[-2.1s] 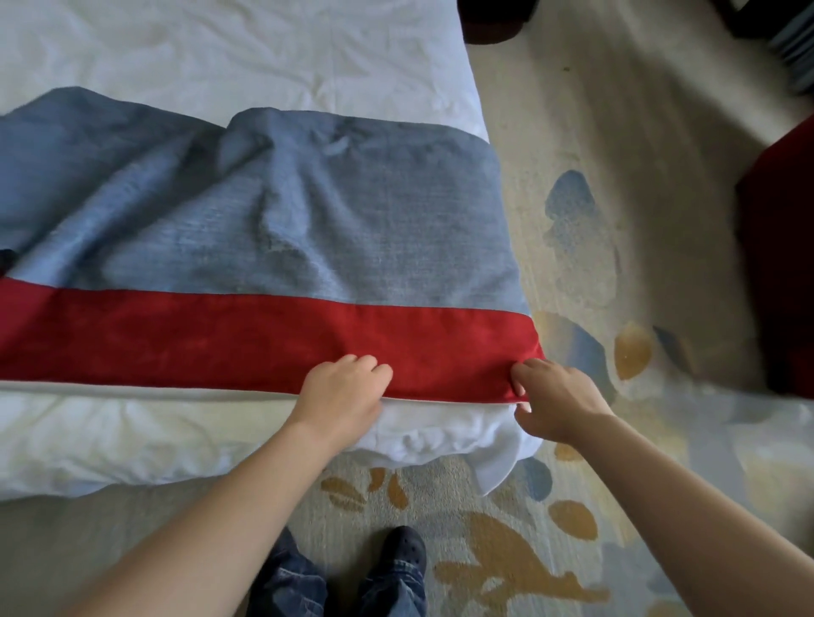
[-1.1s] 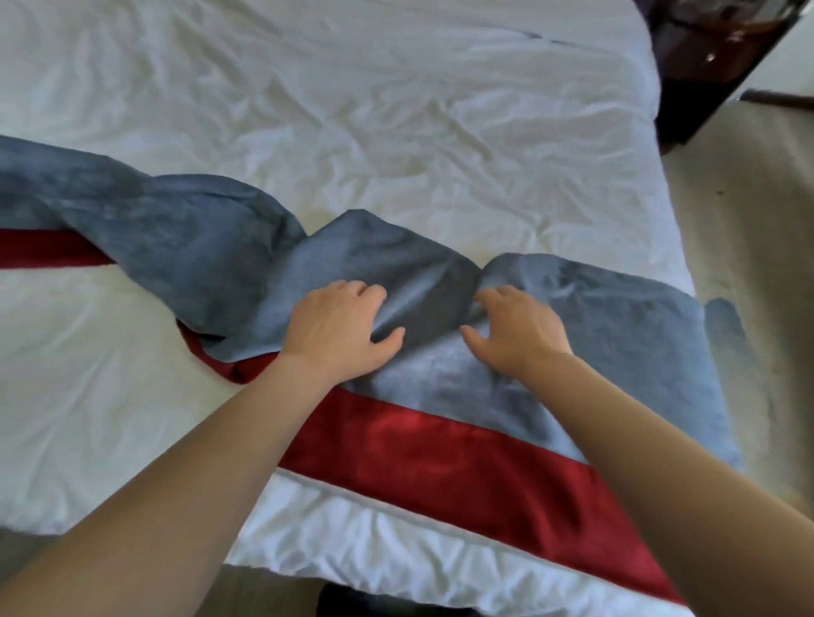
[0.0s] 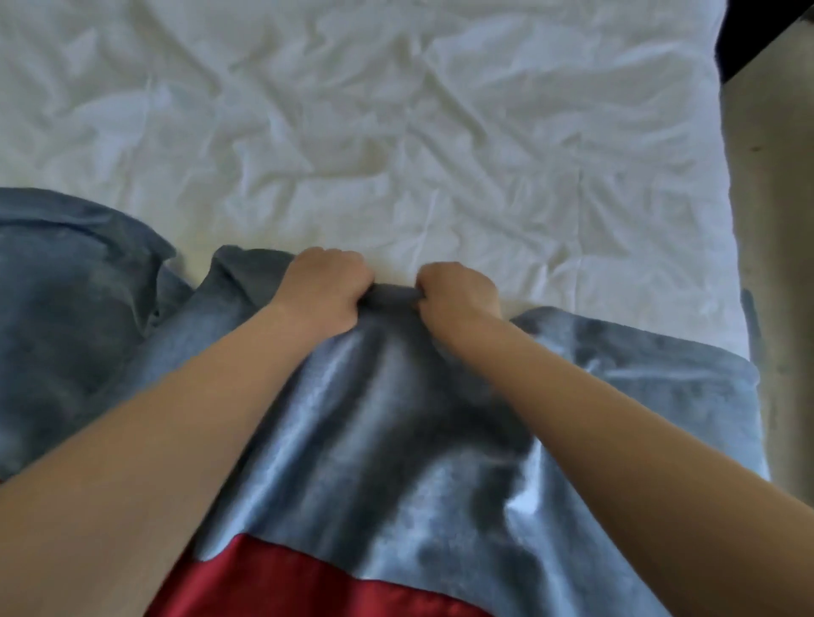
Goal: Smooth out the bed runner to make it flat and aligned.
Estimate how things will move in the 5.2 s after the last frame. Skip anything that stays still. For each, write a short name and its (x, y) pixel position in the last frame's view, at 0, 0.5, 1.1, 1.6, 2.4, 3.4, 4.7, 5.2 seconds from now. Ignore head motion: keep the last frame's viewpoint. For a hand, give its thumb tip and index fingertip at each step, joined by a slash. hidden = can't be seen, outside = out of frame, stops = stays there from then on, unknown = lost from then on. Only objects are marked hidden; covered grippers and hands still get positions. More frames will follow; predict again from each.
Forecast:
blue-grey bed runner with red stripe: (369, 407) (369, 410) (361, 409) (370, 415) (407, 431) (379, 422) (321, 354) (289, 371)
left hand: (346, 291)/(357, 288) (351, 273)/(341, 276) (334, 242)/(339, 239) (320, 250)/(291, 247) (434, 268)/(431, 272) (369, 346)/(362, 301) outside outside
right hand: (428, 294)/(424, 291) (451, 281)/(452, 293) (457, 277)/(445, 281) (463, 261)/(472, 279) (614, 316)/(615, 319) (431, 357)/(446, 306) outside outside

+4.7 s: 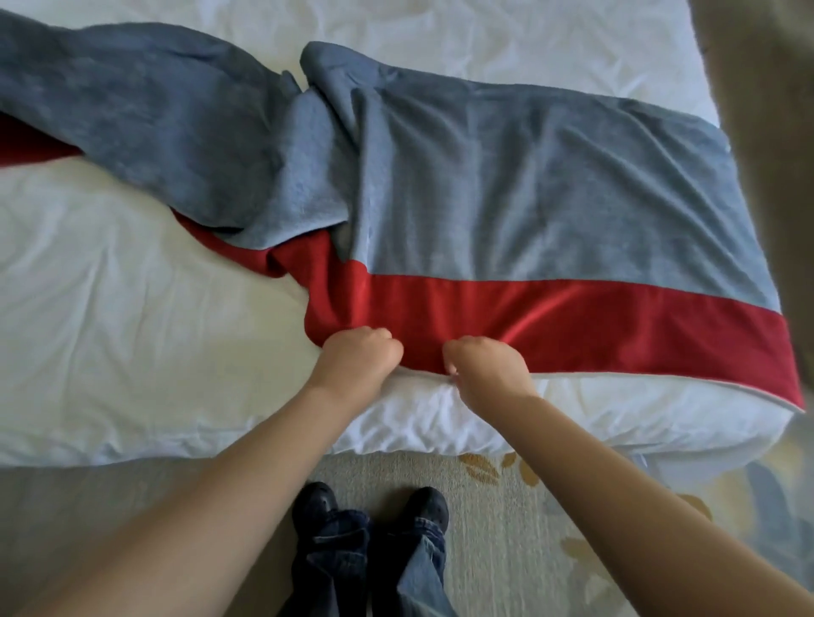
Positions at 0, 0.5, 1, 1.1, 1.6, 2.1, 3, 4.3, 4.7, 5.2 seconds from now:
blue-grey bed runner with red stripe: (382, 204) (353, 208) (237, 160) (235, 159) (185, 155) (150, 168) (201, 161) (140, 181) (140, 193) (117, 191)
left hand: (368, 356)/(387, 356) (327, 345)/(342, 328) (197, 272)/(197, 251) (189, 274)/(196, 253) (116, 230)/(129, 231) (32, 273)/(54, 266) (139, 255)/(143, 255) (93, 301)/(87, 284) (44, 356)/(46, 374) (30, 372)/(49, 373)
right hand: (467, 366)/(451, 363) (410, 345)/(403, 326) (227, 284)/(222, 253) (233, 287)/(232, 253) (184, 265)/(183, 262) (132, 309)/(127, 295) (215, 281)/(223, 264) (144, 324)/(144, 334) (173, 368)/(174, 370) (143, 380)/(137, 378)

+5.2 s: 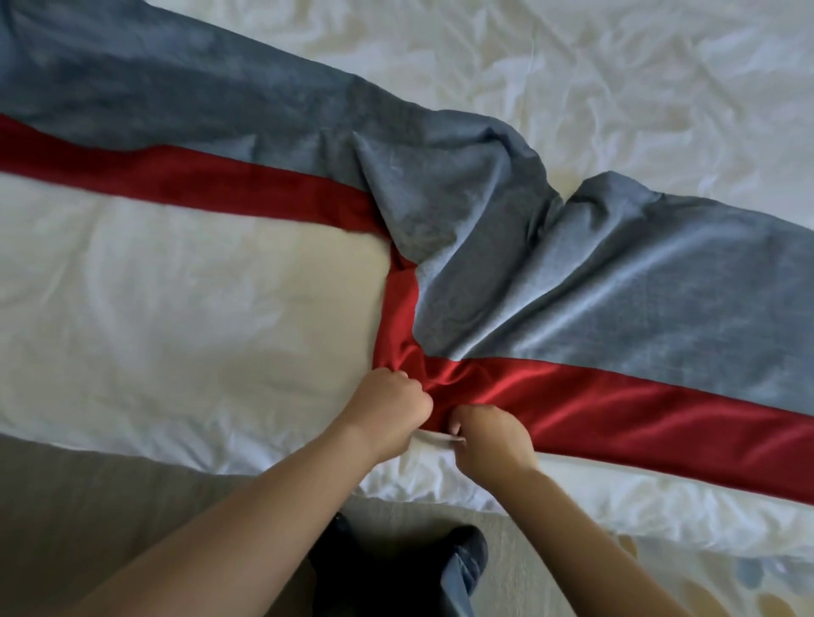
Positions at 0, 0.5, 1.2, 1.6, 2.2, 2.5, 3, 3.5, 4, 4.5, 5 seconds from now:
blue-grey bed runner with red stripe: (458, 261) (521, 271) (540, 262) (535, 244) (543, 238) (550, 233) (546, 243) (539, 240) (542, 245) (529, 257) (514, 256)
left hand: (391, 416)/(403, 419) (501, 237)/(503, 237) (475, 163)/(477, 166) (438, 134)/(445, 122) (509, 127)/(505, 132) (517, 136)/(509, 135) (517, 138)/(509, 138) (530, 205)/(532, 208) (515, 273)/(519, 254) (497, 263)/(506, 268) (445, 316)/(455, 305)
right hand: (466, 436)/(451, 430) (545, 241)/(537, 250) (600, 185)/(586, 182) (573, 171)/(561, 158) (573, 151)/(579, 156) (589, 153)/(590, 150) (618, 167)/(610, 164) (563, 226)/(568, 218) (551, 264)/(554, 255) (555, 283)/(546, 274) (508, 317)/(504, 314)

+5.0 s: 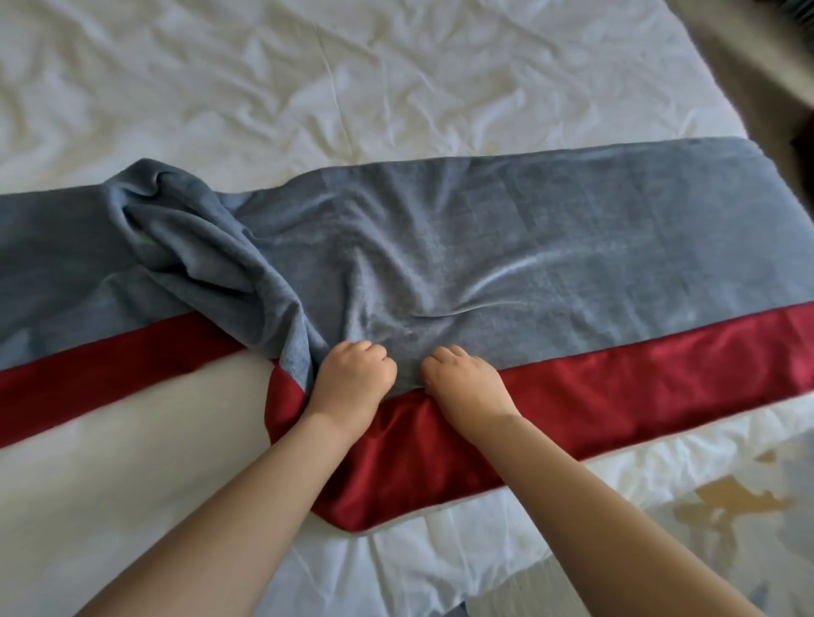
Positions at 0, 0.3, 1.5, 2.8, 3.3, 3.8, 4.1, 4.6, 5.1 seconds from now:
blue-grey bed runner with red stripe: (407, 305) (408, 307) (475, 323) (456, 336) (477, 336) (525, 336) (528, 331) (558, 339) (576, 335)
left hand: (364, 410)/(368, 400) (372, 390)/(379, 390) (424, 475)/(417, 453) (428, 536)/(418, 534) (446, 543)/(462, 534) (461, 558)/(488, 555) (568, 506)/(593, 508) (625, 493)/(643, 493) (662, 489)/(692, 487)
right hand: (429, 376)/(425, 372) (426, 395)/(425, 393) (564, 401)/(553, 388) (570, 506)/(568, 478) (568, 509)/(547, 492) (576, 511)/(556, 499) (669, 445)/(661, 438) (725, 442)/(710, 428) (777, 431)/(759, 414)

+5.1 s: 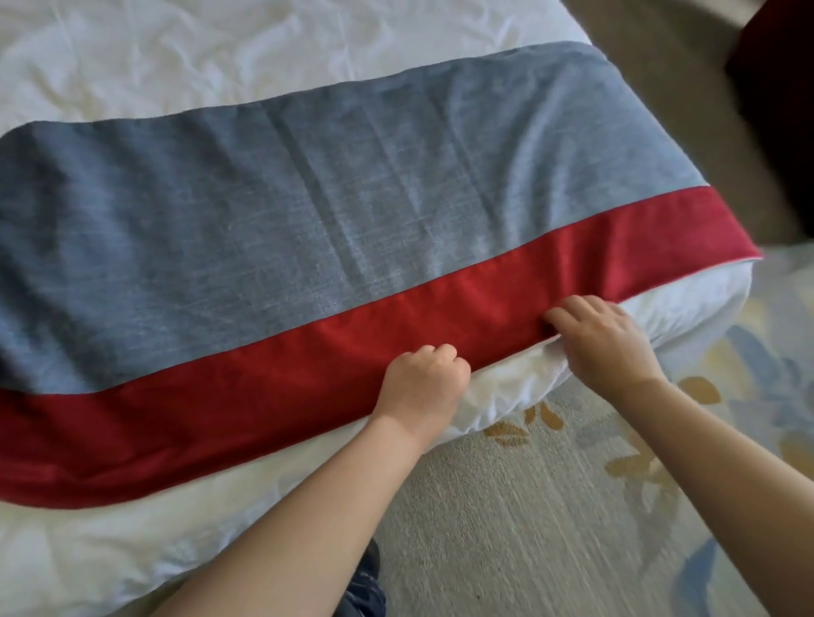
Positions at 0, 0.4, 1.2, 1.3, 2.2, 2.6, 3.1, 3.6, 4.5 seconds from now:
blue-grey bed runner with red stripe: (324, 261) (347, 255) (452, 200) (464, 195) (296, 294) (296, 294) (296, 294) outside outside
left hand: (431, 420)/(443, 411) (449, 395)/(469, 386) (620, 298)/(624, 296) (635, 303)/(644, 290) (562, 280)/(541, 241) (298, 212)/(275, 189) outside outside outside
right hand: (579, 343)/(561, 327) (613, 315)/(584, 287) (717, 300)/(690, 265) (729, 279)/(706, 243) (581, 279)/(580, 210) (329, 218)/(332, 151) outside outside outside

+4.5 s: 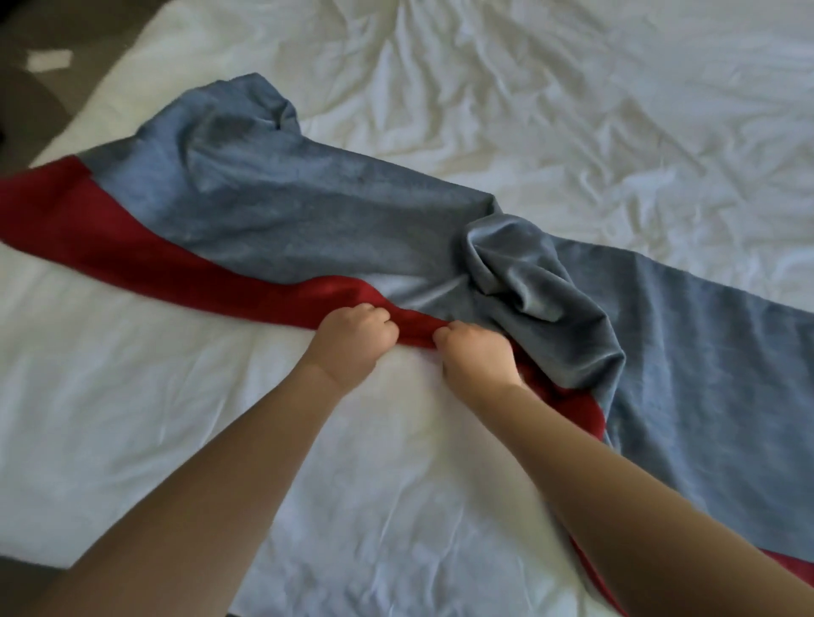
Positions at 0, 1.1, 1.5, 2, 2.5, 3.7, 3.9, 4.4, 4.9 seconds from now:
blue-grey bed runner with red stripe: (445, 274) (409, 304) (436, 306) (441, 348) (419, 386) (504, 408) (510, 410) (578, 453) (533, 401)
left hand: (342, 366)/(363, 363) (320, 296)/(327, 294) (345, 364)/(353, 336) (254, 451)/(250, 451) (280, 531)/(288, 532) outside (451, 591)/(458, 598) outside (522, 414)/(512, 376)
right hand: (450, 349)/(442, 341) (411, 340)/(417, 338) (386, 376)/(407, 362) (339, 499)/(340, 481) (359, 548)/(346, 527) outside outside outside (558, 484)/(563, 448)

